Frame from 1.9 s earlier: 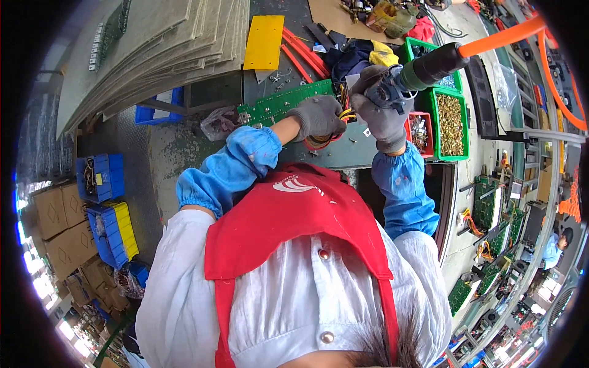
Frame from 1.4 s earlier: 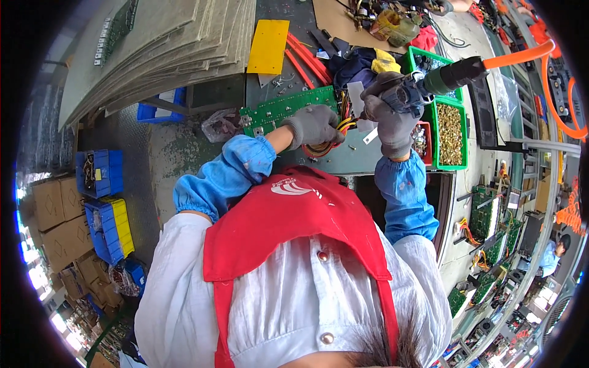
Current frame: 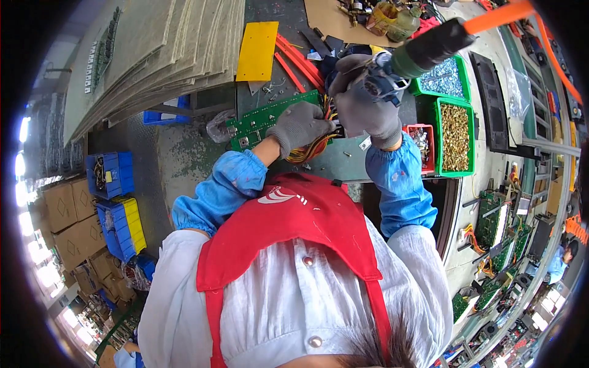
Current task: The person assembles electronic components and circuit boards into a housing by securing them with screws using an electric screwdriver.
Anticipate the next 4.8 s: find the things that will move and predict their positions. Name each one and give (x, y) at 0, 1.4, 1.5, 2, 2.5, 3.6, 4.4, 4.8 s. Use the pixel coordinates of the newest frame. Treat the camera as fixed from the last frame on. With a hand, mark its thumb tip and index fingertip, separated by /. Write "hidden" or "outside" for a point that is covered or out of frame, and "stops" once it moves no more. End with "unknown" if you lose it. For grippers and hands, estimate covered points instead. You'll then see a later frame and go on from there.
pneumatic screwdriver with orange hose: (391, 72) (383, 63) (377, 65) (379, 54) (343, 69) (351, 73) (370, 63) (340, 83)
left hand: (334, 126)/(318, 128) (332, 124)/(317, 123) (332, 130)/(317, 124) (326, 132)/(314, 127) (326, 130)/(322, 120) (326, 126)/(331, 122) (325, 129)/(323, 127) (319, 122)/(319, 129)
right hand: (338, 98)/(340, 72) (337, 76)/(349, 64) (332, 85)/(342, 69) (345, 73)/(346, 53) (318, 107)/(309, 79) (321, 103)/(321, 72) (327, 83)/(327, 73) (322, 125)/(301, 95)

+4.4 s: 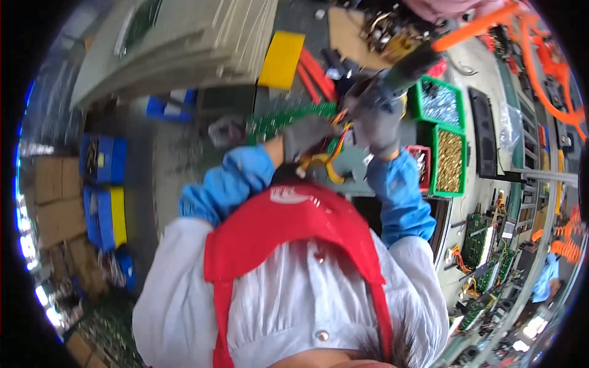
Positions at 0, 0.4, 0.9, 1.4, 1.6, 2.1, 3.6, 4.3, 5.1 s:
pneumatic screwdriver with orange hose: (390, 85) (368, 96) (373, 76) (394, 74) (424, 76) (419, 84) (408, 112) (387, 87) (394, 117)
left hand: (338, 140)/(334, 139) (334, 132)/(333, 139) (336, 125)/(336, 129) (341, 147)/(334, 147) (339, 145)/(333, 146) (339, 118)/(336, 133) (339, 120)/(334, 135) stops
right hand: (353, 96)/(355, 87) (347, 128)/(332, 101) (343, 108)/(339, 85) (354, 94)/(357, 80) (379, 85)/(384, 67) (372, 89)/(379, 70) (360, 102)/(379, 80) (347, 94)/(352, 78) (342, 107)/(361, 82)

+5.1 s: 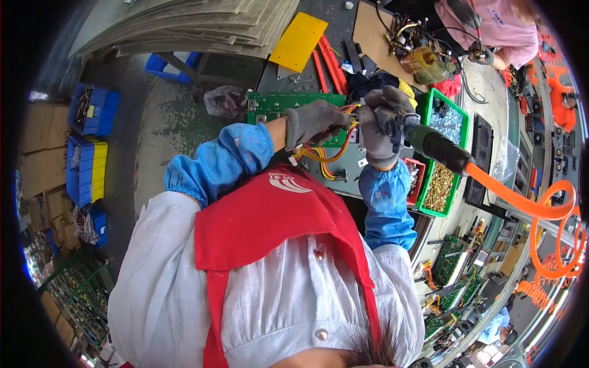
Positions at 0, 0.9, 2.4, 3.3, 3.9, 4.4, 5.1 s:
pneumatic screwdriver with orange hose: (409, 132) (403, 82) (394, 78) (385, 67) (438, 83) (433, 82) (438, 89)
yellow, red and black wire bundle: (329, 155) (330, 153) (328, 155) (328, 154) (327, 149) (327, 144) (324, 141)
left hand: (349, 121)/(340, 132) (351, 118)/(346, 126) (351, 120)/(348, 130) (349, 114)/(345, 122) (341, 113)/(337, 122) (338, 121)/(333, 124) (336, 116)/(331, 118)
right hand: (357, 107)/(384, 87) (362, 92)/(368, 71) (360, 92)/(364, 76) (351, 86)/(359, 66) (385, 87)/(400, 60) (386, 84)/(398, 63) (415, 86)/(411, 79)

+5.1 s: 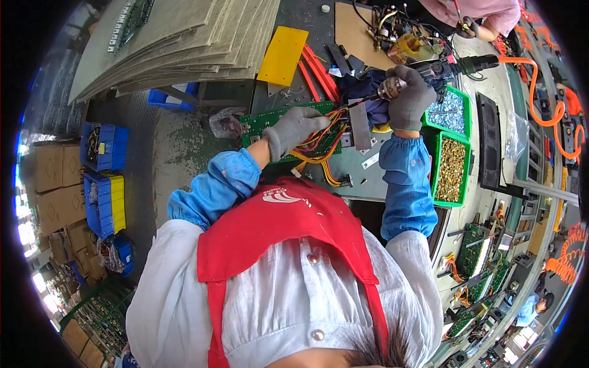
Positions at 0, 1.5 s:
pneumatic screwdriver with orange hose: (425, 75) (401, 76)
right hand: (401, 76)/(396, 70) (357, 86)/(363, 64)

